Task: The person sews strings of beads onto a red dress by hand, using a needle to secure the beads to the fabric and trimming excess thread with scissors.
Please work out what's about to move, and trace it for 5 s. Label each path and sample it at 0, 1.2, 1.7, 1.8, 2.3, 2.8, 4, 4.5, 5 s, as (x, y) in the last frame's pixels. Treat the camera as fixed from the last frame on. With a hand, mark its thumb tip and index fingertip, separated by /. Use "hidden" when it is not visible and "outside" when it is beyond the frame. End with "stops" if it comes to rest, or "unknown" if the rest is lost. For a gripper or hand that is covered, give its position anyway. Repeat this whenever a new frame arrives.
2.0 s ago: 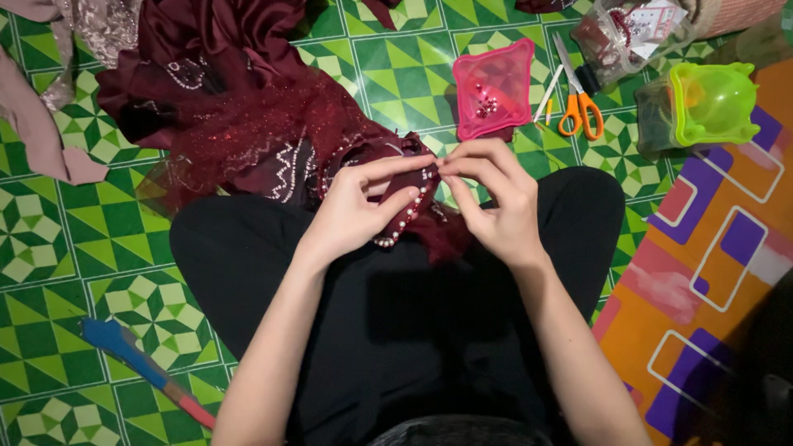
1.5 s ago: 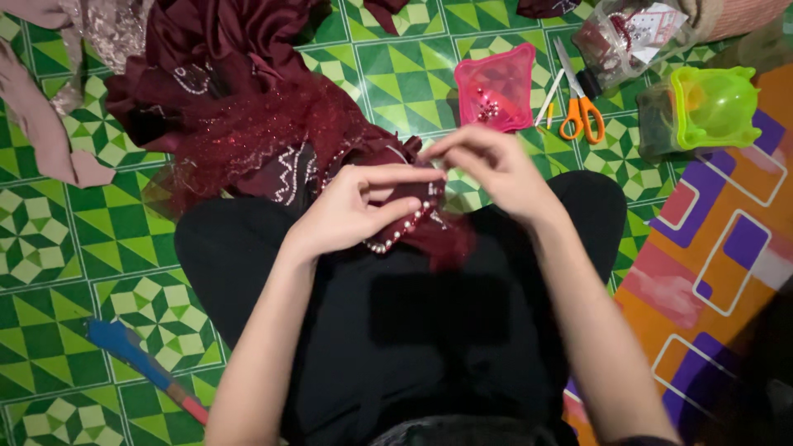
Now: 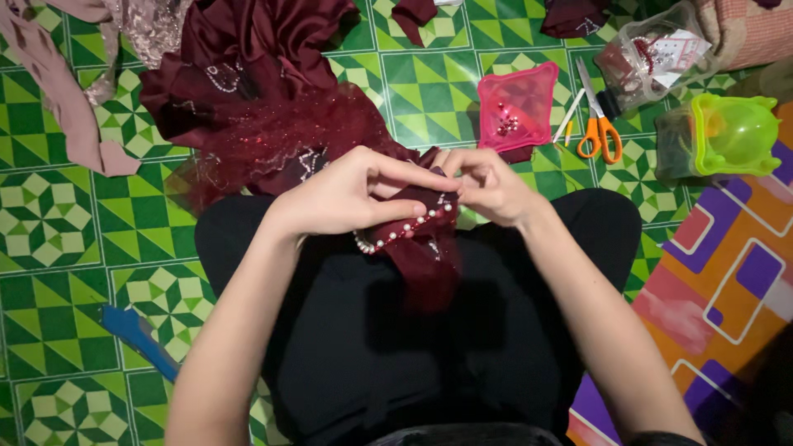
dark red beaded dress: (304, 134) (289, 139) (286, 135) (288, 134) (313, 116) (318, 108) (315, 114) stops
sewing needle with thread: (454, 186) (531, 100) (556, 87) (557, 83) (534, 100) (445, 156) (447, 173) stops
left hand: (419, 215)/(451, 184) (417, 209)/(452, 176) (424, 192)/(445, 164) (431, 187)/(441, 163) (430, 171)/(443, 147) (432, 180)/(448, 157) (427, 187)/(443, 162) stops
right hand: (458, 199)/(452, 189) (550, 90)/(546, 92) (570, 75)/(565, 76) (573, 73)/(568, 74) (542, 95)/(546, 88) (454, 160)/(447, 157) (450, 181)/(446, 177) stops

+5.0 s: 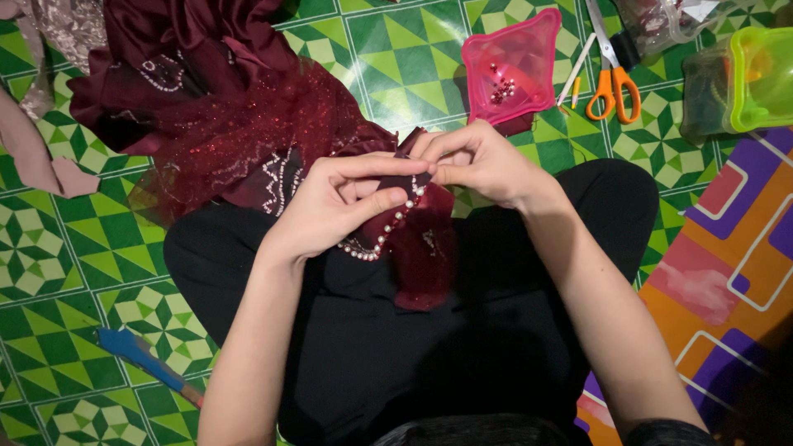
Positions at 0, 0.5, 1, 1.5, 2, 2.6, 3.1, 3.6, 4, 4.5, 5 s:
dark red beaded dress: (260, 124) (260, 123) (259, 124) (258, 124) (256, 127) (254, 124) (274, 117) (282, 112) stops
sewing needle with thread: (431, 168) (431, 168) (429, 166) (425, 167) (419, 167) (511, 124) (562, 100) (518, 104) stops
left hand: (402, 197)/(419, 165) (403, 198)/(420, 165) (400, 192)/(415, 158) (399, 184)/(412, 147) (399, 175)/(409, 141) (402, 166)/(401, 119) (430, 144)/(433, 114) (440, 118)/(435, 97) (436, 119)/(434, 99) (436, 121)/(436, 101) (438, 125)/(438, 104)
right hand: (430, 181)/(423, 175) (430, 181)/(423, 176) (429, 179)/(423, 177) (439, 156)/(444, 134) (433, 176)/(433, 166) outside (576, 98)/(575, 91) (523, 109)/(526, 104) (526, 107)/(529, 102) (528, 108)/(528, 102) (528, 107)/(523, 97)

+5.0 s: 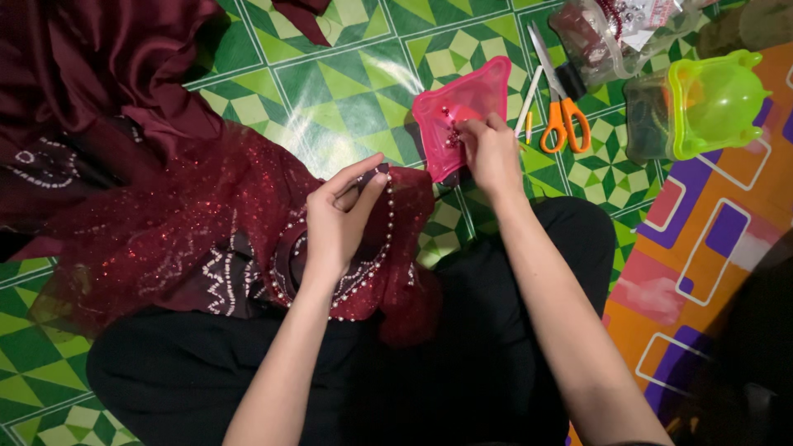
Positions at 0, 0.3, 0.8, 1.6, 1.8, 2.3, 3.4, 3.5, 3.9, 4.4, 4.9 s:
dark red beaded dress: (190, 196) (189, 199) (190, 199) (192, 201) (190, 202) (191, 200) (162, 202) (160, 206) (163, 208) (164, 206) (167, 202)
sewing needle with thread: (455, 129) (460, 133) (458, 133) (455, 132) (458, 134) (460, 135) (390, 179) (387, 182) stops
left hand: (383, 181)/(379, 156) (381, 182)/(377, 157) (381, 182)/(379, 156) (380, 184)/(376, 157) (378, 184)/(374, 156) (379, 185)/(376, 157) (380, 201)/(360, 154) (379, 199)/(360, 154) (378, 199)/(362, 158) (377, 199)/(368, 171) (376, 199)/(373, 178)
right hand: (468, 135)/(461, 124) (468, 135)/(472, 129) (464, 134)/(470, 129) (465, 132)/(462, 123) (471, 135)/(471, 125) (471, 138)/(468, 130) (404, 183)/(397, 170) (402, 185)/(395, 173) (400, 188)/(393, 175) stops

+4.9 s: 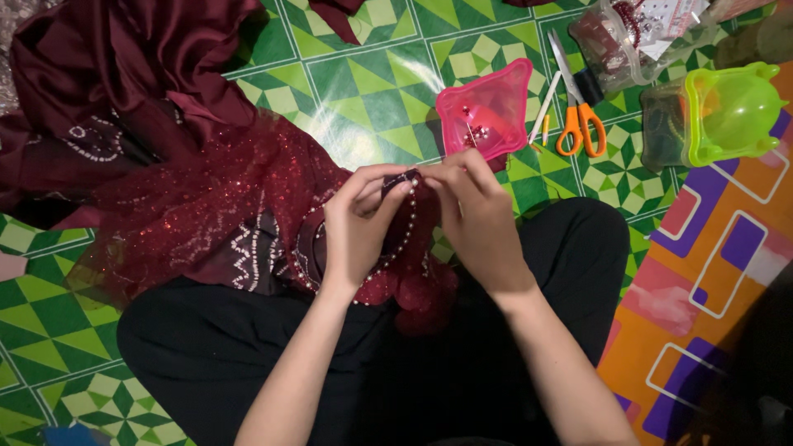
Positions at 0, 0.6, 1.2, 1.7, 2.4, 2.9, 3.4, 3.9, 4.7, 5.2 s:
left hand: (405, 188)/(403, 168) (400, 189)/(405, 174) (393, 184)/(401, 172) (393, 183)/(400, 171) (393, 183)/(395, 167) (390, 183)/(394, 168) (390, 183)/(395, 168) (390, 183)/(396, 168) (390, 189)/(402, 173) (386, 178)/(395, 168)
right hand: (431, 180)/(424, 167) (431, 183)/(427, 171) (426, 183)/(425, 170) (430, 191)/(420, 173) (422, 192)/(419, 173) (423, 191)/(418, 172) (423, 190)/(416, 172) (425, 187)/(418, 171) (430, 183)/(427, 176) (428, 196)/(433, 178)

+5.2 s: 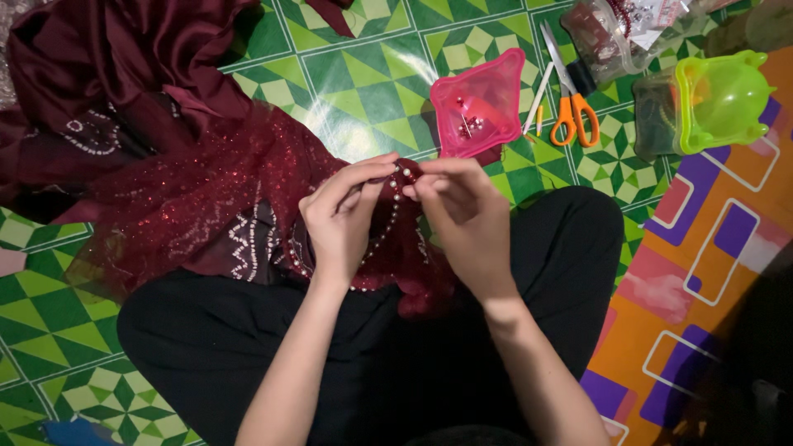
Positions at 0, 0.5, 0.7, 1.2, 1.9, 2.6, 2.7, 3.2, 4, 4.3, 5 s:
dark red beaded dress: (214, 168) (214, 171) (214, 173) (194, 167) (172, 205) (162, 223) (165, 225) (167, 226) (173, 226) (180, 189) (157, 79)
sewing needle with thread: (415, 177) (416, 181) (420, 168) (426, 226) (444, 231) (548, 113) (562, 104) (581, 61) outside outside outside
left hand: (380, 173)/(388, 162) (384, 176)/(393, 166) (398, 187)/(400, 176) (415, 239)/(416, 219) (416, 260)/(419, 236) (399, 252)/(407, 230) (403, 252)/(411, 230) (409, 262)/(418, 239) (423, 256)/(416, 225) (410, 246)/(415, 218) unknown
right hand: (422, 190)/(426, 172) (424, 186)/(433, 174) (431, 184)/(425, 168) (446, 228)/(446, 226) (477, 219)/(461, 216) (579, 113)/(566, 117) (595, 105)/(583, 107) (639, 66)/(621, 74) (658, 19)/(650, 2) outside outside

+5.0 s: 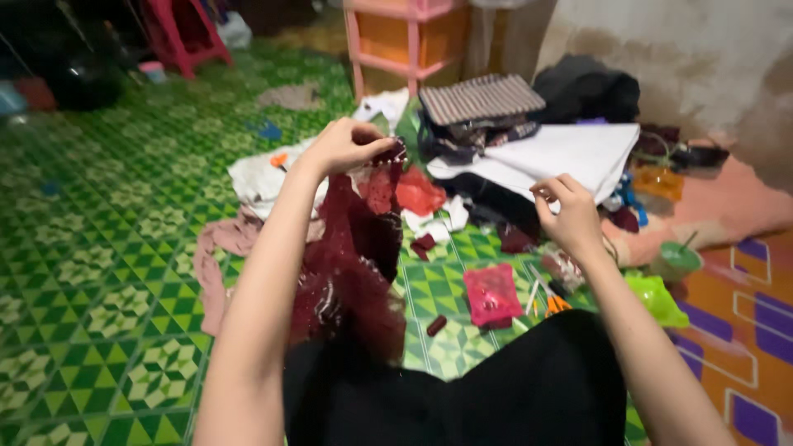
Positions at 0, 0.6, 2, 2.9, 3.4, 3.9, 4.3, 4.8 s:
dark red beaded dress: (351, 273) (327, 245) (279, 285) (274, 280) (271, 279) (269, 276) (259, 272) (261, 273)
sewing needle with thread: (532, 192) hidden (334, 296) (272, 390) (276, 398) (290, 368) (309, 302) (305, 306)
left hand: (388, 147)/(384, 146) (380, 120)/(378, 116) (279, 300)/(277, 289) (308, 303)/(301, 290) (304, 303)/(299, 288) (291, 309)/(291, 291) (300, 315)/(292, 289) (298, 317)/(290, 290)
right hand: (539, 195)/(536, 189) (515, 138)/(511, 134) (345, 280)/(339, 274) (283, 382)/(275, 387) (286, 390)/(280, 397) (300, 361)/(285, 354) (320, 303)/(315, 296) (319, 307)/(311, 298)

